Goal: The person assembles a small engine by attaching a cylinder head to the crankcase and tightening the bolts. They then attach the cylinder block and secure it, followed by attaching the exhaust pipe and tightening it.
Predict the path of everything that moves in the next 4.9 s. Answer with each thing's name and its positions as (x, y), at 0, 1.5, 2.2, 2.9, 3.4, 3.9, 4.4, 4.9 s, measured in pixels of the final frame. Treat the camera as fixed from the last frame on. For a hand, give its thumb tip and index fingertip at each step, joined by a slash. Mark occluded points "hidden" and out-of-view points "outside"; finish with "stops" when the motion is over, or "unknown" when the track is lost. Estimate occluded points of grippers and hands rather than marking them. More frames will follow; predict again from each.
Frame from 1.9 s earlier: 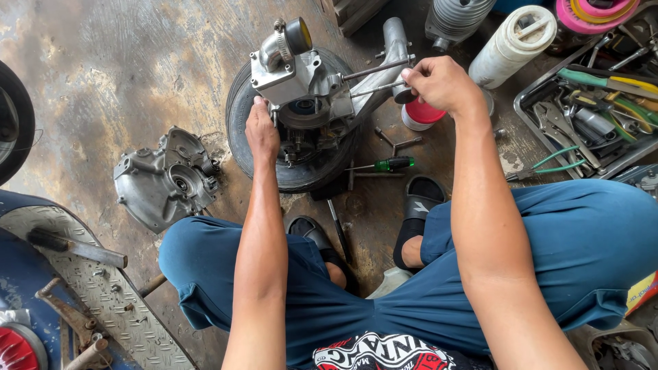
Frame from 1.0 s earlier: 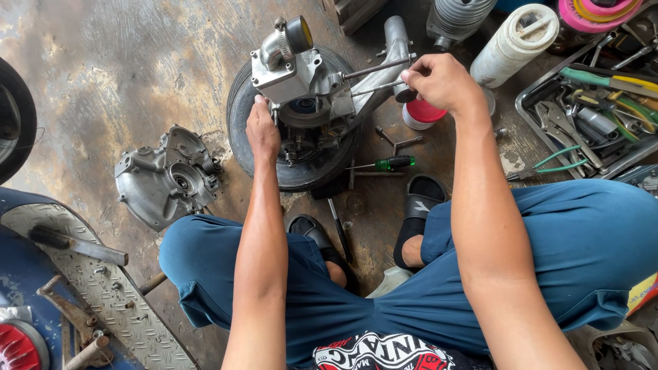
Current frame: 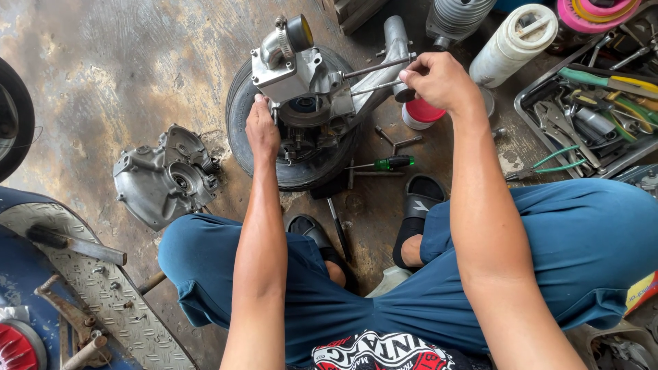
right hand: (405, 77)/(409, 80) (409, 69)/(413, 93) (408, 69)/(413, 93) (406, 76)/(410, 87) (405, 75)/(410, 91) (407, 68)/(410, 79) (411, 69)/(414, 92) (422, 49)/(413, 81)

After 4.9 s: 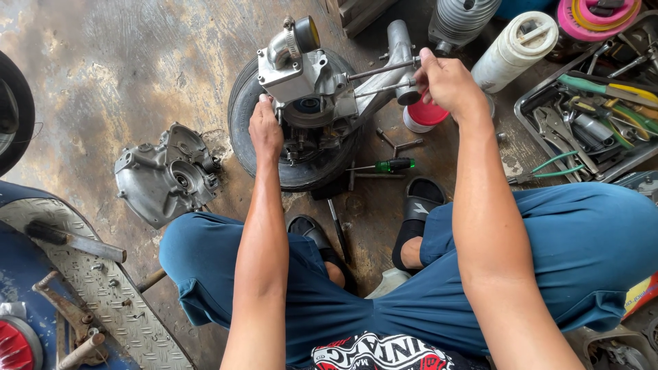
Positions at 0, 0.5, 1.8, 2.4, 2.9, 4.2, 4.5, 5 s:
right hand: (426, 51)/(415, 83) (432, 50)/(419, 53) (417, 90)/(403, 74) (411, 85)/(403, 77) (416, 76)/(403, 74) (417, 64)/(417, 84) (418, 73)/(416, 77) (420, 67)/(415, 79)

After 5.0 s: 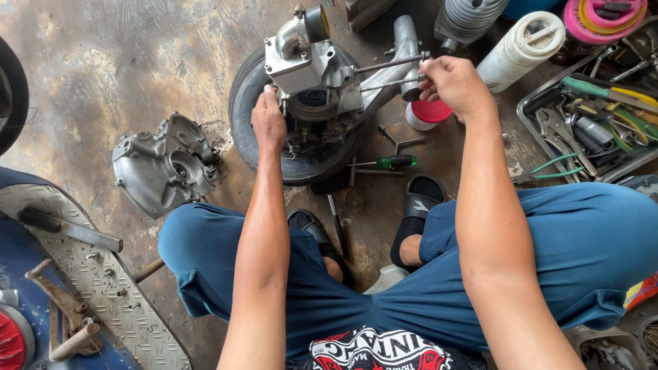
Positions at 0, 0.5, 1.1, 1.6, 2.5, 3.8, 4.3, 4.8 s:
left hand: (267, 89)/(280, 91) (232, 96)/(250, 89) (230, 97)/(249, 89) (261, 95)/(273, 94) (275, 96)/(279, 93) (277, 96)/(279, 96) (273, 99)/(277, 98) (281, 100)/(282, 97)
right hand: (424, 64)/(418, 77) (486, 65)/(483, 63) (384, 136)/(394, 135) (342, 145)/(319, 110) (391, 103)/(407, 120) (362, 134)/(347, 108) (344, 118)/(346, 112) (367, 141)/(341, 111)

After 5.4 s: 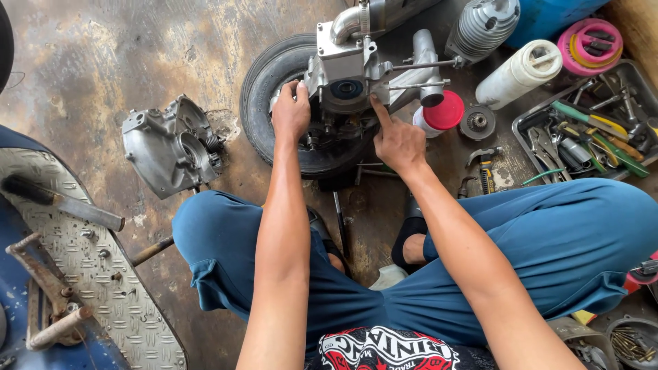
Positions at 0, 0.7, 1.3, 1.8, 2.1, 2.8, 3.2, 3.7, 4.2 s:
right hand: (384, 132)/(372, 96) (391, 118)/(398, 98) (407, 123)/(408, 129) (363, 130)/(360, 144) (362, 131)/(359, 145) (362, 133)/(359, 146) (361, 134)/(356, 146) (336, 131)/(341, 125) (337, 134)/(341, 131)

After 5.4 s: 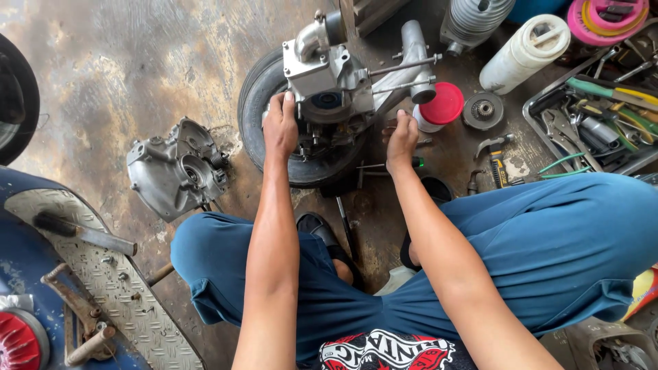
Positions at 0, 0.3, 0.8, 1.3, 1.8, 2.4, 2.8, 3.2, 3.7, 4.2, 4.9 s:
silver engine crankcase assembly with intake pipe: (334, 90) (337, 87) (336, 88) (327, 92) (339, 103) (338, 108) (334, 109) (319, 108) (320, 123) (291, 115) (298, 119)
left hand: (290, 94)/(292, 95) (289, 88)/(297, 92) (277, 86)/(293, 82) (269, 73)/(284, 65) (275, 117)/(277, 123) (283, 122)/(283, 133) (284, 119)/(283, 137) (262, 98)/(264, 110) (295, 80)/(291, 80) (207, 82)/(224, 81) (256, 105)/(268, 108)
right hand: (402, 110)/(396, 115) (387, 105)/(390, 108) (456, 93)/(434, 97) (467, 54)/(467, 51) (357, 102)/(355, 68) (372, 105)/(380, 88) (373, 103)/(377, 95) (359, 127)/(363, 121) (324, 168)/(333, 177) (305, 160)/(318, 162) (336, 171)/(348, 156)

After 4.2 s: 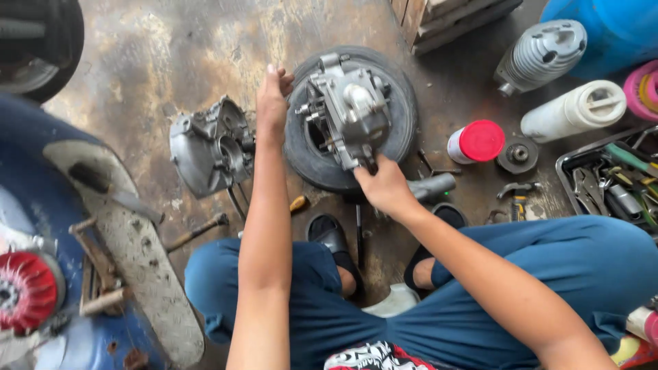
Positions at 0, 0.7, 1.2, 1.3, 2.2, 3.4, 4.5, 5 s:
silver engine crankcase assembly with intake pipe: (350, 121) (349, 124) (348, 123) (348, 121) (352, 129) (316, 106) (341, 117) (344, 118)
left hand: (272, 69)/(285, 70) (316, 102)/(322, 106) (319, 98)/(324, 106) (319, 97)/(323, 103) (345, 83)/(341, 105) (289, 115)/(267, 96) (335, 138)/(296, 103) (340, 141)/(296, 102)
right hand: (354, 169)/(363, 173) (373, 184)/(385, 170) (365, 194)/(386, 179) (365, 192)/(384, 173) (325, 203)/(346, 178) (295, 180)/(327, 156) (329, 202)/(335, 172) (338, 199)/(341, 173)

